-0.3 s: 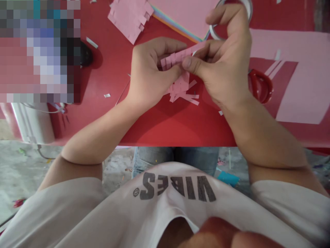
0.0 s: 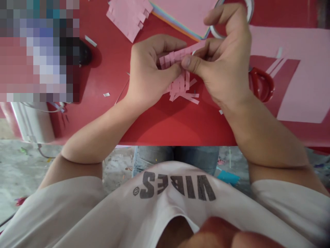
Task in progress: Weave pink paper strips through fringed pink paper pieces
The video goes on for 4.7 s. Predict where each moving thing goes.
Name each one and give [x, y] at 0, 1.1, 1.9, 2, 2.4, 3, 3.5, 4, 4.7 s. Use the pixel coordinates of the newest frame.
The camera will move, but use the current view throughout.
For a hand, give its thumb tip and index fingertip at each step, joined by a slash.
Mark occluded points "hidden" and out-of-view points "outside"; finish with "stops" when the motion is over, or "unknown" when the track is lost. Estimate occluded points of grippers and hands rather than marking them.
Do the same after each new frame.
pink fringed paper piece with woven strip: [178, 66] [174, 64] [174, 64] [174, 64] [173, 64] [173, 63] [172, 62] [173, 64] [174, 65]
left hand: [187, 69]/[188, 52] [179, 69]/[184, 47] [189, 68]/[188, 38] [194, 80]/[195, 43] [180, 61]/[184, 49] [183, 66]/[188, 51] [185, 71]/[190, 54] [185, 75]/[187, 47] [190, 71]/[185, 58]
right hand: [182, 64]/[206, 27] [191, 68]/[205, 30] [188, 68]/[199, 42] [188, 67]/[197, 45] [194, 58]/[194, 45] [193, 54]/[196, 47] [195, 62]/[193, 50] [198, 51]/[204, 28] [203, 62]/[194, 62]

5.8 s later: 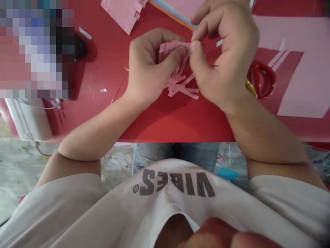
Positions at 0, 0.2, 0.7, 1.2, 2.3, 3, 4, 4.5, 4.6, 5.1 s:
pink fringed paper piece with woven strip: [173, 56] [173, 56] [174, 57] [174, 54] [169, 51] [167, 52] [171, 52] [168, 45] [155, 37] [163, 60]
left hand: [186, 46]/[183, 48] [190, 50]/[185, 49] [191, 48]/[188, 48] [184, 49]/[191, 46] [184, 48]/[185, 41] [186, 52]/[180, 41] [176, 39]/[180, 47] [172, 21]/[171, 35] [167, 7]/[158, 25] [174, 47]/[166, 42]
right hand: [202, 48]/[191, 50] [202, 50]/[192, 45] [204, 46]/[197, 47] [199, 47]/[194, 42] [200, 35]/[200, 52] [194, 42]/[187, 53] [199, 37]/[188, 34] [203, 28]/[197, 29] [204, 32]/[201, 25] [213, 23]/[223, 28]

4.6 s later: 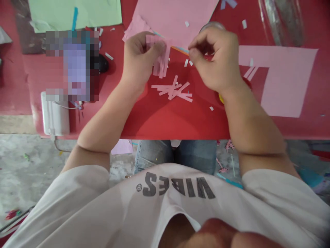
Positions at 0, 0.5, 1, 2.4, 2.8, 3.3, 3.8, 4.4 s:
pink fringed paper piece with woven strip: [160, 57] [165, 72] [173, 86] stops
white tape roll: [212, 37] [211, 36] [203, 31] [208, 31] [201, 39] [199, 43] [197, 40] [205, 46]
left hand: [167, 42]/[162, 51] [173, 64]/[167, 61] [183, 72]/[187, 43] [182, 68]/[187, 51] [182, 63]/[179, 64] [176, 58]/[175, 67] [174, 59]/[173, 66] [159, 43]/[163, 38]
right hand: [191, 55]/[189, 51] [198, 49]/[207, 52] [188, 56]/[189, 56] [191, 59]/[187, 64] [188, 63]/[184, 71] [184, 66]/[182, 75] [181, 67]/[180, 75] [189, 53]/[197, 62]

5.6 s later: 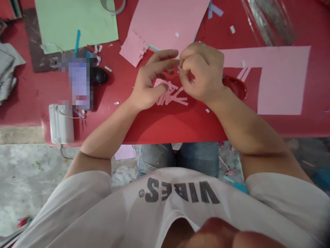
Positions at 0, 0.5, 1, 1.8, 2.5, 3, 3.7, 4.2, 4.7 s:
pink fringed paper piece with woven strip: [162, 92] [162, 92] [162, 92] [162, 92] [162, 92] [164, 91] [162, 75] [165, 93] [168, 82]
small piece of white tape: [177, 59] [182, 58] [170, 52] [176, 58] hidden hidden hidden hidden hidden
left hand: [169, 87]/[181, 65] [167, 83]/[177, 56] [161, 79]/[170, 54] [166, 79]/[172, 59] [166, 72]/[155, 31] [161, 88]/[176, 69] [163, 68]/[159, 48] [169, 82]/[172, 61] [165, 74]/[165, 47]
right hand: [180, 65]/[182, 72] [176, 71]/[183, 70] [194, 54]/[188, 55] [179, 61]/[178, 64] [186, 64]/[180, 49] [183, 62]/[180, 60] [180, 58]/[187, 57] [167, 86]/[164, 81] [174, 72]/[179, 75]

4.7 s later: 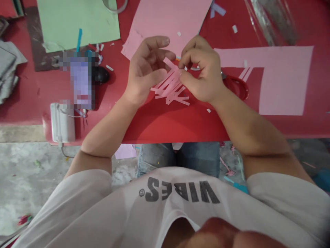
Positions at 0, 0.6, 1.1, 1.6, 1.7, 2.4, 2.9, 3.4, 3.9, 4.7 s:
pink fringed paper piece with woven strip: [171, 81] [171, 82] [174, 86] [175, 86] [175, 87] [175, 86] [175, 93] [174, 88] [172, 87] [168, 85]
left hand: [167, 73]/[168, 46] [172, 75]/[171, 52] [175, 80]/[181, 59] [177, 85]/[183, 62] [177, 86]/[184, 62] [176, 86]/[181, 59] [180, 92]/[185, 57] [175, 88]/[172, 35] unknown
right hand: [176, 71]/[182, 75] [184, 58]/[181, 63] unknown

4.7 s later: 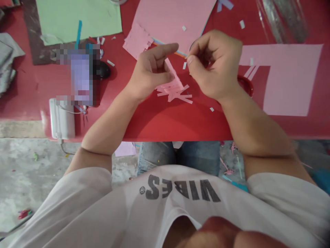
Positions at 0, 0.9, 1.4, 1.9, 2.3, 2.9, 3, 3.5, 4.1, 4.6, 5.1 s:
pink fringed paper piece with woven strip: [172, 81] [173, 80] [172, 83] [172, 85] [171, 86] [171, 87] [171, 86] [171, 85] [173, 78] [200, 50] [196, 54]
left hand: [174, 78]/[179, 46] [176, 70]/[179, 64] [174, 63]/[175, 68] [175, 64]/[175, 72] [174, 65]/[176, 72] [175, 67]/[176, 72] [176, 66]/[176, 72] [175, 67]/[176, 68] [174, 65]/[175, 67] [171, 91]/[179, 75] [171, 96]/[173, 83]
right hand: [189, 61]/[190, 62] [181, 69]/[180, 72] [180, 69]/[178, 71] [178, 74]/[178, 74] [178, 75]/[179, 75] [180, 74]/[179, 76] [179, 74]/[180, 77] [173, 77]/[179, 79] [182, 68]/[187, 61] [214, 32]/[232, 12] [211, 38]/[222, 26]

